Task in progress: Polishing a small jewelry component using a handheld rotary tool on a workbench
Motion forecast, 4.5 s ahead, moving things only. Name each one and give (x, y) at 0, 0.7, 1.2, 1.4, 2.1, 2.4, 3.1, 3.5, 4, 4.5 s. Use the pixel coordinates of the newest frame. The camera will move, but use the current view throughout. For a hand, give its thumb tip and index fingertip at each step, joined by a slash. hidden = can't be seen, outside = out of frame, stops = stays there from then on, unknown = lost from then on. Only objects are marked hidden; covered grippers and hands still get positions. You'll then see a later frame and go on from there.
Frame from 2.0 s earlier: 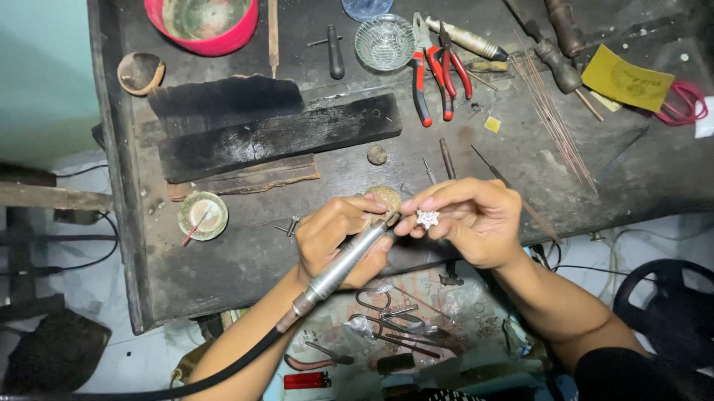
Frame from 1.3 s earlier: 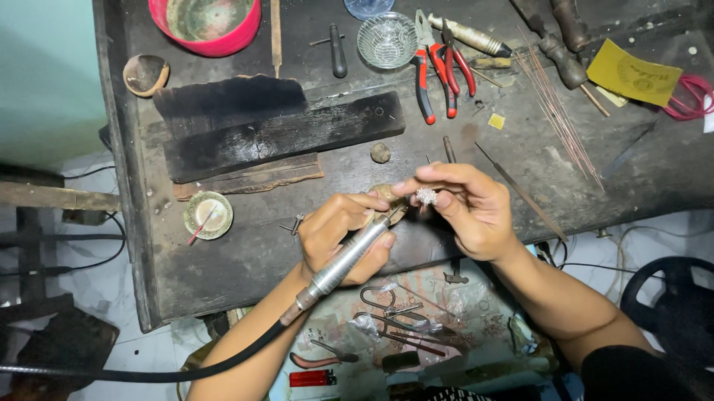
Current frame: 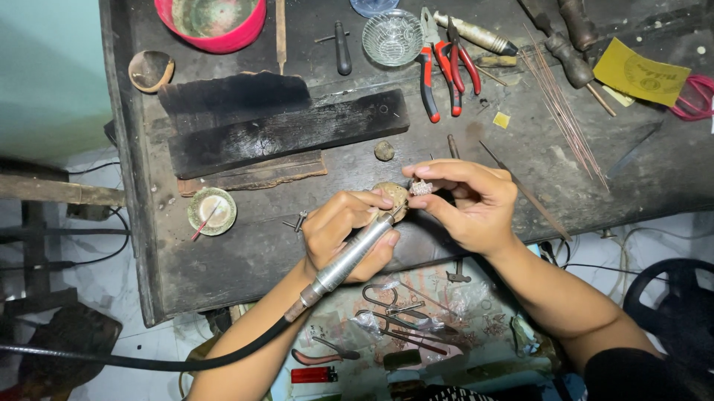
silver rotary tool handpiece: (348, 258) (347, 259) (348, 259) (342, 260) (336, 245) (337, 245) (339, 246) (339, 245) (341, 233) (352, 242)
small sparkly flower-shaped jewelry piece: (421, 188) (424, 195) (421, 191) (415, 177) (394, 181) stops
left hand: (396, 232)/(377, 225) (397, 232)/(377, 225) (397, 232)/(377, 225) (394, 233)/(373, 227) (382, 210)/(361, 216) (384, 210)/(363, 217) (385, 211)/(364, 218) (387, 212)/(364, 217) (391, 205)/(364, 210) (396, 211)/(370, 215)
right hand: (406, 200)/(418, 175) (411, 213)/(416, 181) (408, 207)/(413, 178) (405, 186)/(407, 165) (397, 188)/(392, 168) (399, 186)/(398, 177) (398, 189)/(400, 181) (399, 186)/(406, 186) stops

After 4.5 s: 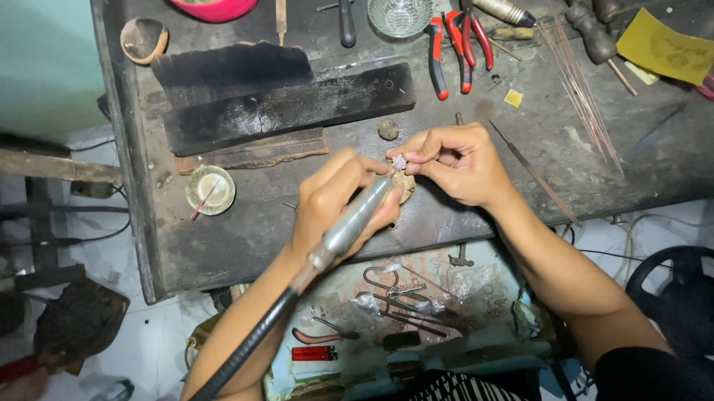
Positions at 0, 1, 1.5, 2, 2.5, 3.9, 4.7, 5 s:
silver rotary tool handpiece: (351, 223) (337, 223) (340, 226) (345, 229) (364, 224) (350, 228) (344, 219) (372, 228)

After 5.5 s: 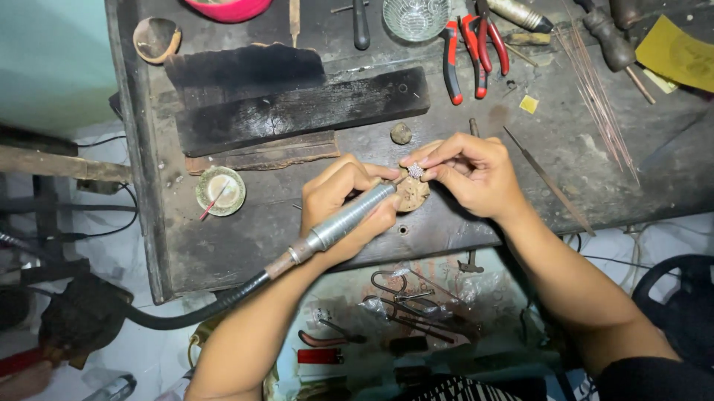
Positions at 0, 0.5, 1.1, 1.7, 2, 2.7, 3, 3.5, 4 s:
silver rotary tool handpiece: (344, 221) (346, 225) (348, 226) (376, 225) (346, 213) (365, 228) (372, 231) (346, 226) (349, 227)

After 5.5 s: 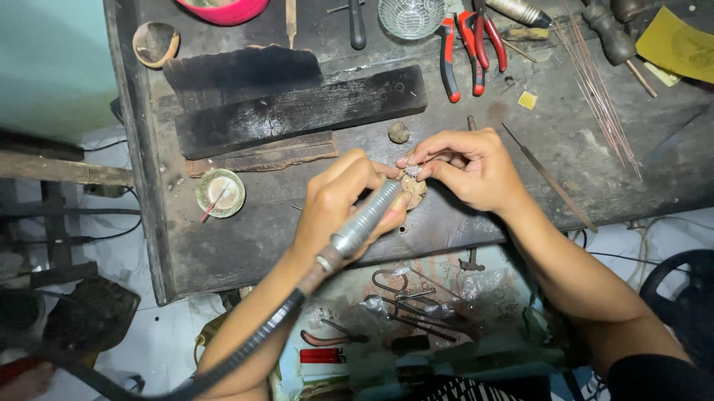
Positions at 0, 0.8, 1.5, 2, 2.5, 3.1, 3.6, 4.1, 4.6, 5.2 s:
silver rotary tool handpiece: (360, 223) (351, 217) (340, 220) (346, 228) (347, 227) (360, 236) (371, 235) (372, 235) (349, 233) (358, 237)
left hand: (410, 201)/(377, 195) (401, 197)/(373, 197) (392, 197)/(370, 199) (396, 196)/(372, 201) (399, 197)/(372, 200) stops

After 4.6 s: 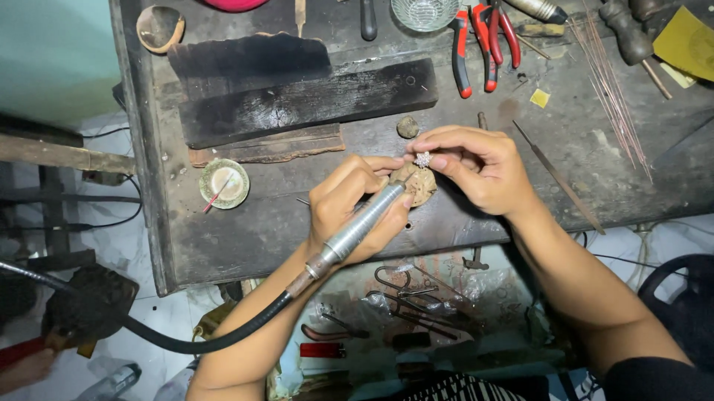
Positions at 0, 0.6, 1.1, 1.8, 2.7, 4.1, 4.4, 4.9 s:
silver rotary tool handpiece: (357, 228) (366, 233) (368, 232) (367, 232) (367, 232) (378, 234) (351, 226) (358, 233)

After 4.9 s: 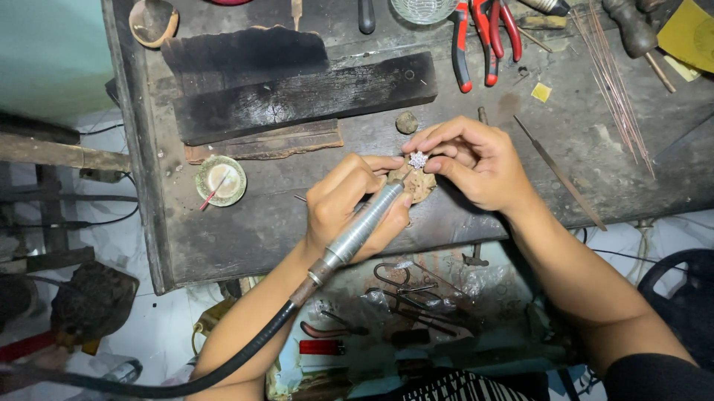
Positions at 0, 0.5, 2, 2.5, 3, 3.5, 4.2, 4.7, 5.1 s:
silver rotary tool handpiece: (356, 231) (358, 230) (370, 226) (353, 226) (369, 235) stops
right hand: (419, 163)/(418, 147) (418, 161)/(420, 156) (417, 157)/(433, 170) stops

